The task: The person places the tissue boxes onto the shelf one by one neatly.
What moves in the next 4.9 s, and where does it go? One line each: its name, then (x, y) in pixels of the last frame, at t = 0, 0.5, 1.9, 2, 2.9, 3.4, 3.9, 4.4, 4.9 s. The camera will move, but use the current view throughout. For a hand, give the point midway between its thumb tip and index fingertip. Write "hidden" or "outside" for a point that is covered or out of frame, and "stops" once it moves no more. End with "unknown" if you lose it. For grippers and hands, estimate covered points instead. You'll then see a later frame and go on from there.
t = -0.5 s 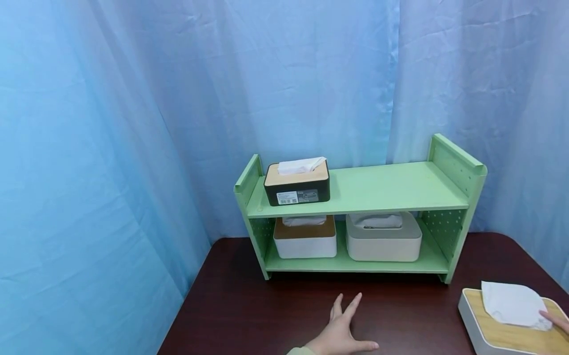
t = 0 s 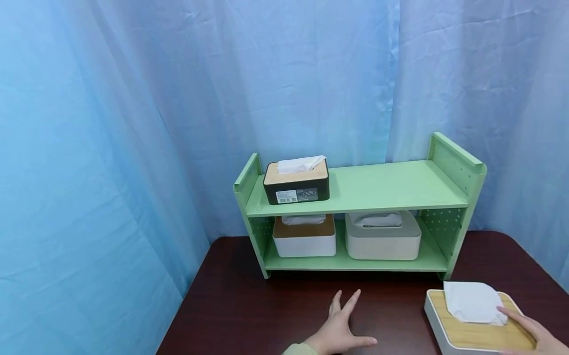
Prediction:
white tissue box with light bamboo lid: (477, 321) hidden (368, 305) (366, 305) (359, 309) stops
left hand: (372, 311) (374, 311) (364, 310) (361, 310) (341, 314) (341, 313) (342, 314) (342, 314) (341, 309)

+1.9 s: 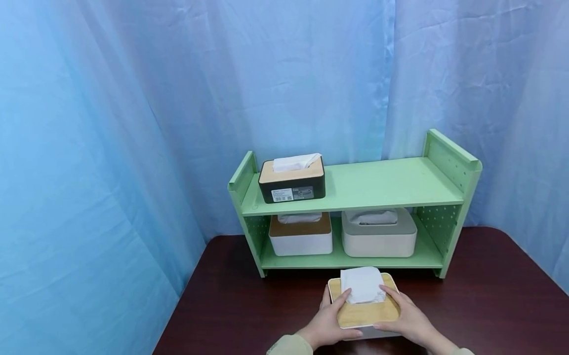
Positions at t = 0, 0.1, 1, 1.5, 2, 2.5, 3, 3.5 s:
white tissue box with light bamboo lid: (365, 303) (363, 303) (355, 307) (355, 307) (354, 308) (353, 307) (354, 304) (367, 261)
left hand: (360, 308) (358, 308) (338, 312) (338, 312) (339, 312) (338, 312) (338, 308) (344, 273)
right hand: (380, 303) (378, 302) (377, 304) (378, 303) (378, 305) (377, 305) (377, 302) (393, 267)

